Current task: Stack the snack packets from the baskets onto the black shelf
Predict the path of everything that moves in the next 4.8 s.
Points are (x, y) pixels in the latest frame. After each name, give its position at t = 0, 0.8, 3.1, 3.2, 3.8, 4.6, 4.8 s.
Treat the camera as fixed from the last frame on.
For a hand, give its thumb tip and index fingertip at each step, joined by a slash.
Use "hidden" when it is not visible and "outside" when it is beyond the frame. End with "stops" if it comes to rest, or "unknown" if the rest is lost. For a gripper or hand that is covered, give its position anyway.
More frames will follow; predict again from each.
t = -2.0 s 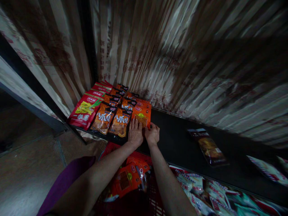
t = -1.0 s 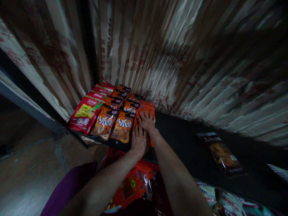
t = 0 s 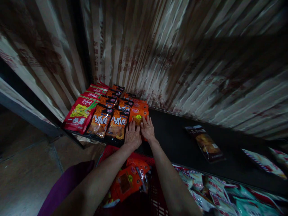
orange snack stick packet: (126, 183) (126, 183) (131, 212) outside outside outside outside
left hand: (139, 135)/(139, 126) (141, 137)/(140, 130) (126, 189)/(125, 185) (128, 189)/(126, 186) (127, 204)/(127, 203) outside/(127, 213) outside
right hand: (142, 123)/(143, 117) (146, 138)/(147, 129) unknown

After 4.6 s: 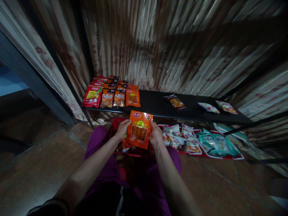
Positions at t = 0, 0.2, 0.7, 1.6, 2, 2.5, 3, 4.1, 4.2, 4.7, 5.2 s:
orange snack stick packet: (139, 130) (140, 131) (136, 132) (138, 126) (137, 124) (137, 123) (138, 124) (137, 118) (137, 119) (135, 124) (136, 133)
left hand: (133, 121)/(133, 123) (134, 124)/(134, 125) (132, 121)/(132, 122) (133, 127)/(134, 124) (131, 124)/(132, 122) (134, 133)/(134, 124) (134, 133)/(134, 124) (134, 123)/(138, 122) (134, 123)/(137, 122) (129, 122)/(131, 125) (131, 128)/(132, 129)
right hand: (150, 120)/(150, 121) (150, 120)/(150, 121) (146, 125)/(147, 124) unknown

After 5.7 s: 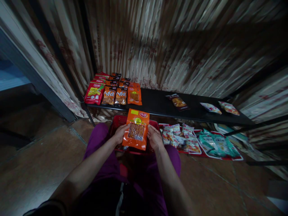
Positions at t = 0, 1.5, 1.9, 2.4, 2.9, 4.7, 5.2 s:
left hand: (131, 125)/(132, 126) (134, 128)/(134, 125) (133, 130)/(133, 126) (134, 131)/(135, 127) (137, 133)/(137, 128) (137, 135)/(134, 131) (134, 132)/(131, 131)
right hand: (147, 126)/(147, 126) (144, 133)/(145, 128) (143, 135)/(145, 127) (143, 135)/(148, 125) (141, 136)/(141, 125) (145, 133)/(143, 131) (142, 131)/(143, 130)

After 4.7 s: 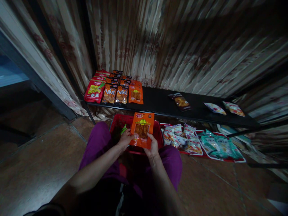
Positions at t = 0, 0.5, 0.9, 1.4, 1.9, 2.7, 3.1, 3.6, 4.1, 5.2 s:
orange snack stick packet: (142, 130) (139, 128) (137, 126) (137, 121) (137, 116) (138, 109) (138, 107) (139, 107) (139, 103) (137, 94)
left hand: (138, 136)/(135, 131) (135, 132)/(132, 132) (133, 130)/(131, 129) (133, 125)/(131, 124) (132, 121)/(131, 120) (133, 113)/(132, 112) (133, 110)/(132, 110) (134, 110)/(134, 110) (133, 106)/(134, 106) (133, 100)/(131, 95)
right hand: (146, 133)/(144, 132) (143, 132)/(144, 131) (141, 132)/(142, 130) (141, 127)/(141, 126) (141, 121)/(142, 121) (141, 114)/(142, 114) (141, 111)/(142, 110) (143, 111)/(143, 110) (142, 106)/(142, 106) (141, 98)/(142, 98)

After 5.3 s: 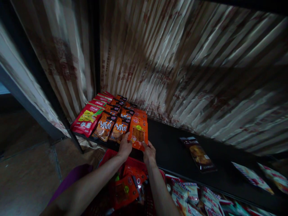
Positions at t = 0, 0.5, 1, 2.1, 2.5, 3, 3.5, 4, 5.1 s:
left hand: (131, 142)/(130, 132) (133, 140)/(133, 133) (134, 141)/(134, 133) (135, 146)/(136, 137) (134, 146)/(135, 137) (130, 146)/(134, 136) (125, 141)/(126, 131) (122, 139)/(125, 131) unknown
right hand: (142, 141)/(144, 139) (141, 138)/(143, 136) (141, 138)/(144, 133) (140, 133)/(141, 128) (133, 125)/(136, 121) (136, 119)/(137, 116) (133, 116)/(132, 115) (132, 118)/(132, 116) unknown

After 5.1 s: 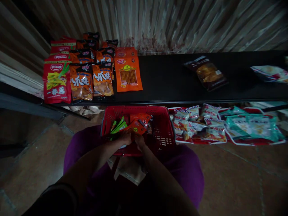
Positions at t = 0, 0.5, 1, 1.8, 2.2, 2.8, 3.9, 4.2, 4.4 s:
orange snack stick packet: hidden (135, 128) (133, 135) (137, 154) (137, 166) (140, 171) (141, 158) (146, 159) (142, 155)

